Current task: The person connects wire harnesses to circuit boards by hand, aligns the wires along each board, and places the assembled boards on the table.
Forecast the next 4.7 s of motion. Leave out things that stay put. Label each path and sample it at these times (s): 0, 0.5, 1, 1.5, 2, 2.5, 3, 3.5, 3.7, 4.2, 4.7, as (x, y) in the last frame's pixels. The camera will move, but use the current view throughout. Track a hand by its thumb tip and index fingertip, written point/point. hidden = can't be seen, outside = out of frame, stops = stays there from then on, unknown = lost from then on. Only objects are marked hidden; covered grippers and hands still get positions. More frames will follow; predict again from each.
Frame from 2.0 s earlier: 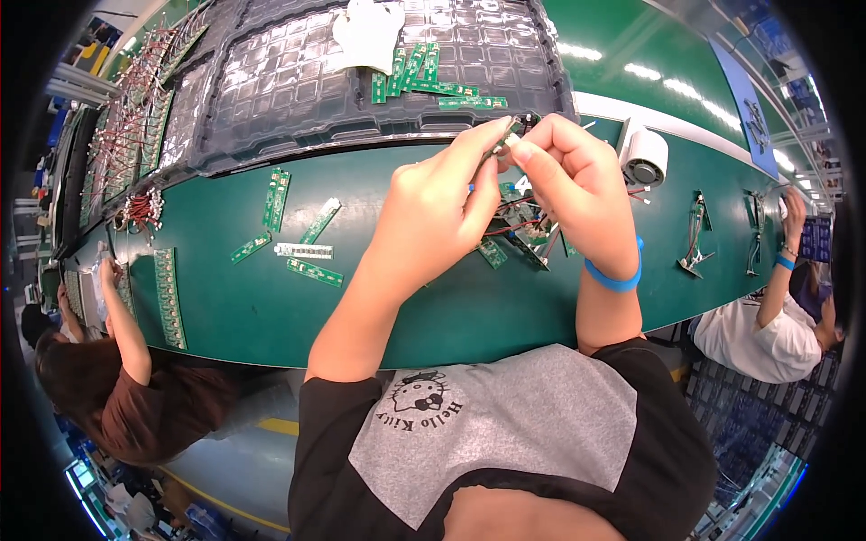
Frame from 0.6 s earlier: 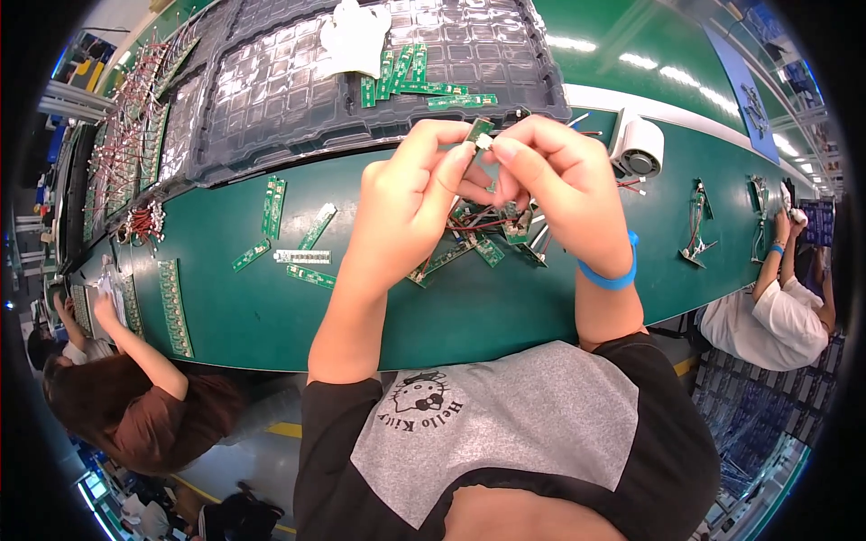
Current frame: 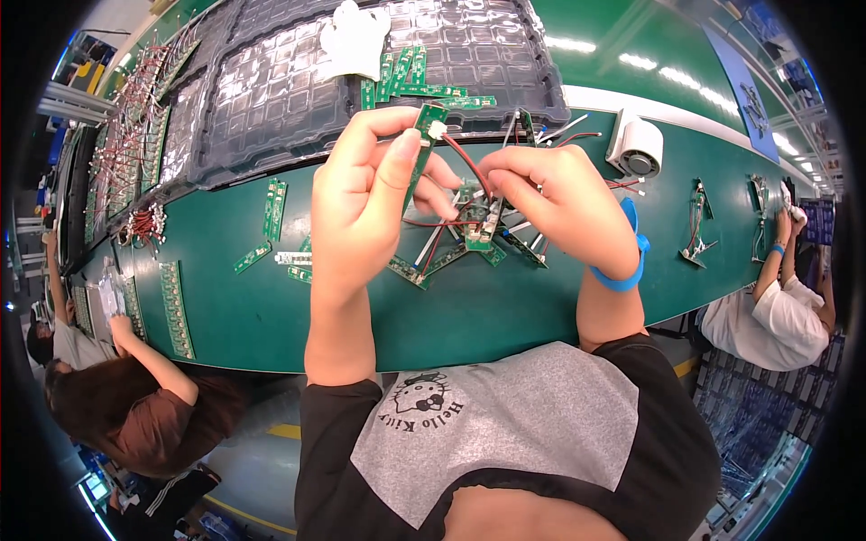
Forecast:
narrow green circuit board: (422, 151) (398, 153) (313, 168) (396, 188) (391, 165) (416, 152) (433, 155) (449, 160) stops
small green board with wire harness: (483, 233) (496, 179) (490, 177) (450, 259) (446, 259) (519, 219) (513, 190) (516, 234) (521, 242) (517, 236) (505, 233)
left hand: (415, 139)/(423, 121) (419, 166)/(423, 122) (354, 153)/(336, 137) (415, 185)/(414, 168) (404, 160)/(376, 116) (407, 159)/(401, 138) (409, 160)/(413, 129) (422, 163)/(441, 132) (423, 160)/(445, 134) unknown
right hand: (496, 175)/(488, 173) (550, 128)/(538, 88) (583, 122)/(574, 91) (512, 146)/(507, 128) (484, 210)/(459, 197) (509, 147)/(486, 113) (518, 153)/(505, 165) (500, 171)/(495, 187) (506, 168)/(500, 184) (503, 167)/(497, 183) (494, 170)/(485, 185)

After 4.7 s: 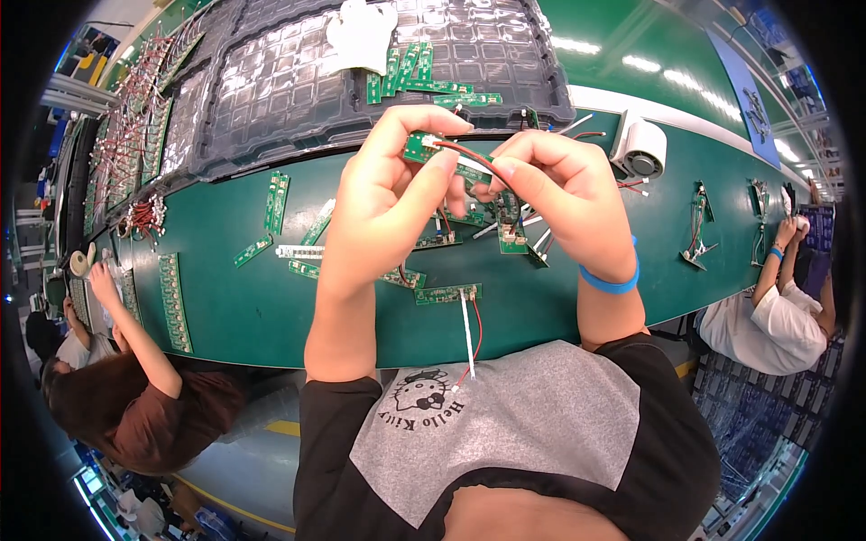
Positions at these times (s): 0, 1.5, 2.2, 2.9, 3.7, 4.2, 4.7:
narrow green circuit board: (453, 161) (702, 194) (702, 194) hidden hidden hidden hidden
small green board with wire harness: (511, 227) (691, 217) (691, 217) hidden hidden hidden hidden
narrow green circuit board: hidden (307, 189) (469, 120) (485, 121) (481, 121) (477, 119) (429, 126)
small green board with wire harness: (448, 293) (434, 296) (512, 195) (512, 176) (513, 192) (510, 204) (503, 191)
left hand: (452, 160)/(464, 128) (305, 210)/(290, 211) (460, 156)/(467, 102) (459, 166)/(483, 109) (479, 139)/(495, 120) (477, 137)/(484, 135) (429, 111)/(445, 104)
right hand: (501, 163)/(492, 179) (451, 347)/(429, 344) (525, 139)/(494, 132) (511, 130)/(501, 135) (505, 129)/(500, 142) (502, 129)/(498, 143) (510, 130)/(490, 123)

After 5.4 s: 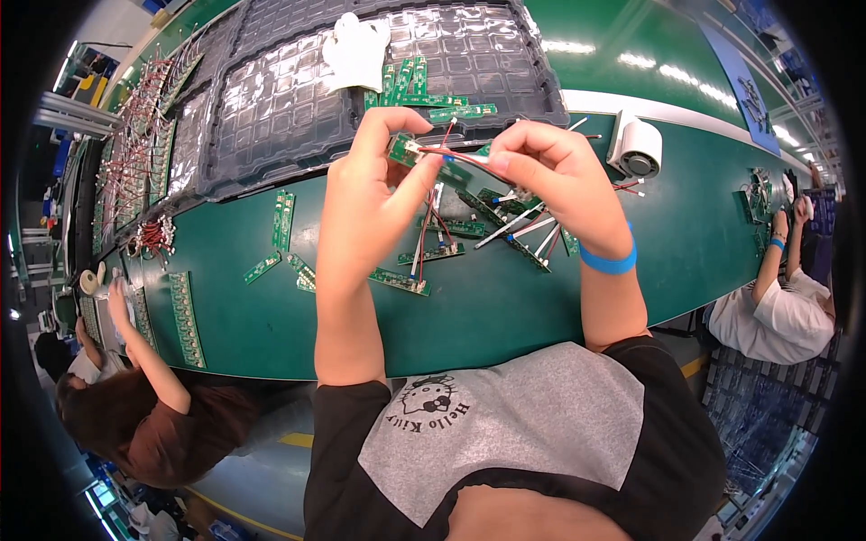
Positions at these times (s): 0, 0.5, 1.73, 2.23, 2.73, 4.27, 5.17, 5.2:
narrow green circuit board: (430, 161) (449, 164) (458, 167) (456, 166) (443, 168) (706, 207) stops
small green board with wire harness: (521, 210) (530, 230) (529, 235) (526, 232) (512, 242) (708, 245) stops
narrow green circuit board: (303, 270) (303, 270) (303, 270) (303, 270) (303, 270) (310, 278) (459, 143) (459, 142)
small green board with wire harness: hidden hidden hidden hidden hidden (560, 182) (542, 181) (534, 189)
left hand: (434, 157)/(417, 141) (436, 163)/(435, 140) (439, 165)/(444, 145) (438, 164)/(444, 145) (445, 175)/(436, 148) (303, 261)/(291, 277) (452, 160)/(432, 122) (465, 155)/(446, 112)
right hand: (500, 158)/(497, 166) (500, 175)/(501, 187) (505, 173)/(506, 182) (502, 175)/(503, 182) (488, 192)/(493, 196) (618, 158)/(613, 142) (611, 106)/(543, 74) (576, 112)/(509, 91)

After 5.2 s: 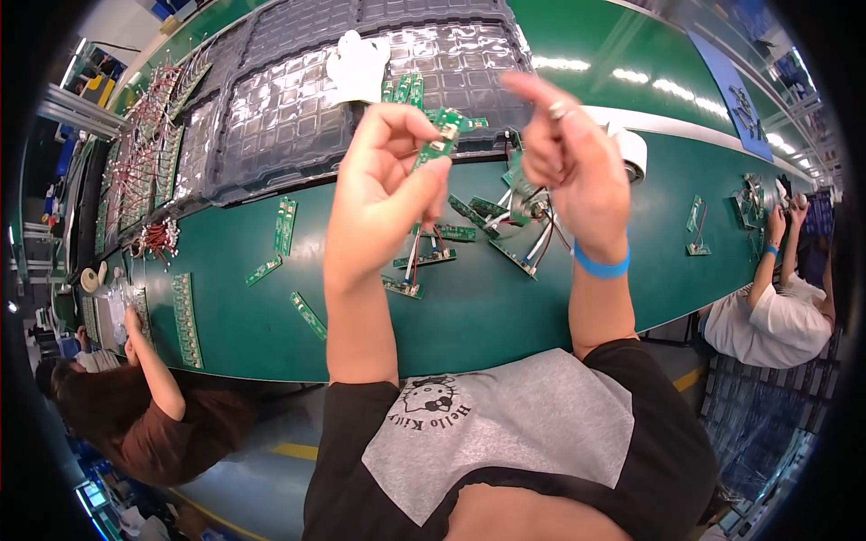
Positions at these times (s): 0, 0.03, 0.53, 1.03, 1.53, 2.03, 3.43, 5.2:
narrow green circuit board: (438, 145) (439, 144) (439, 154) (469, 139) (477, 141) (463, 146) (426, 158) (441, 167)
small green board with wire harness: (521, 183) (515, 191) (497, 198) (505, 201) (513, 205) (501, 213) (514, 182) (505, 226)
left hand: (438, 165)/(420, 131) (450, 160)/(432, 122) (449, 165)/(458, 122) (453, 170)/(466, 121) (464, 180)/(475, 127) (452, 168)/(457, 136) (433, 170)/(428, 146) (425, 158)/(440, 140)
right hand: (581, 110)/(520, 85) (550, 118)/(491, 103) (494, 149)/(474, 142) (487, 144)/(478, 160) (490, 145)/(488, 178) (476, 147)/(475, 181) (528, 115)/(512, 95) (483, 165)/(483, 179)

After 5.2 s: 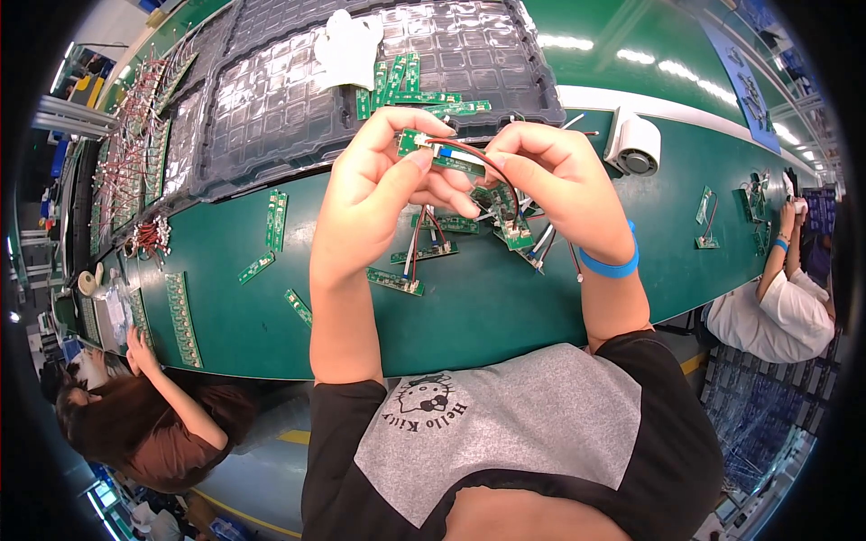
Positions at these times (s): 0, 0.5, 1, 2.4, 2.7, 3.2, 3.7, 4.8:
narrow green circuit board: (441, 153) (441, 152) (443, 152) (706, 212) stops
small green board with wire harness: (511, 223) (516, 221) (514, 220) (696, 244) stops
narrow green circuit board: (299, 307) (299, 307) (299, 307) (318, 306) (315, 300) (449, 166) (497, 131) (460, 156)
small green board with wire harness: hidden hidden hidden (524, 174) (521, 167) (500, 211) (533, 192) (522, 210)
left hand: (424, 151)/(440, 129) (427, 149)/(443, 129) (427, 151)/(443, 128) (313, 283)/(297, 304) (307, 273)/(299, 289) (462, 169)/(427, 130) (484, 165)/(501, 114) (497, 162)/(496, 138)
right hand: (490, 157)/(489, 173) (491, 157)/(491, 172) (491, 157)/(490, 173) (639, 176)/(636, 161) (530, 168)/(534, 174) (509, 161)/(493, 163) (522, 142)/(513, 145) (523, 140)/(529, 156)

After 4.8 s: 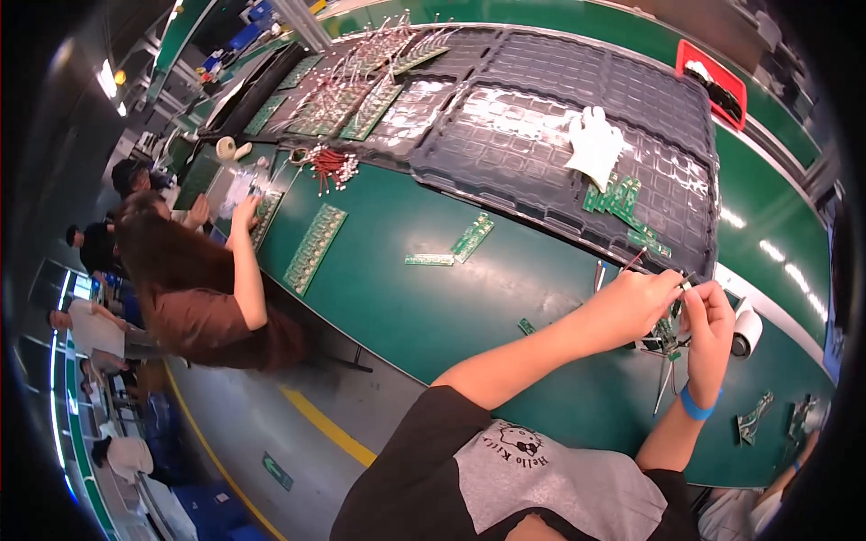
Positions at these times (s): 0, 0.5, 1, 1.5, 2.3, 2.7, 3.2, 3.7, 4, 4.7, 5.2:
narrow green circuit board: (682, 283) (676, 258) (657, 271) (664, 271) (674, 281) hidden hidden hidden (675, 284) stops
small green board with wire harness: (666, 335) (647, 315) (676, 294) (658, 358) (667, 347) (667, 348) (669, 348) (670, 347) (669, 348) (668, 349) (660, 344)
left hand: (672, 295)/(678, 279) (657, 264)/(664, 242) (642, 274)/(648, 254) (650, 267)/(651, 242) (653, 268)/(664, 259) unknown
right hand: (692, 289)/(689, 301) (678, 290)/(675, 296) (709, 275)/(698, 272) (687, 304)/(678, 318) (682, 307)/(674, 316) (682, 307)/(673, 319) (683, 306)/(673, 319) (683, 307)/(674, 320) (683, 306)/(672, 319) (682, 305)/(673, 318) (673, 307)/(668, 314)

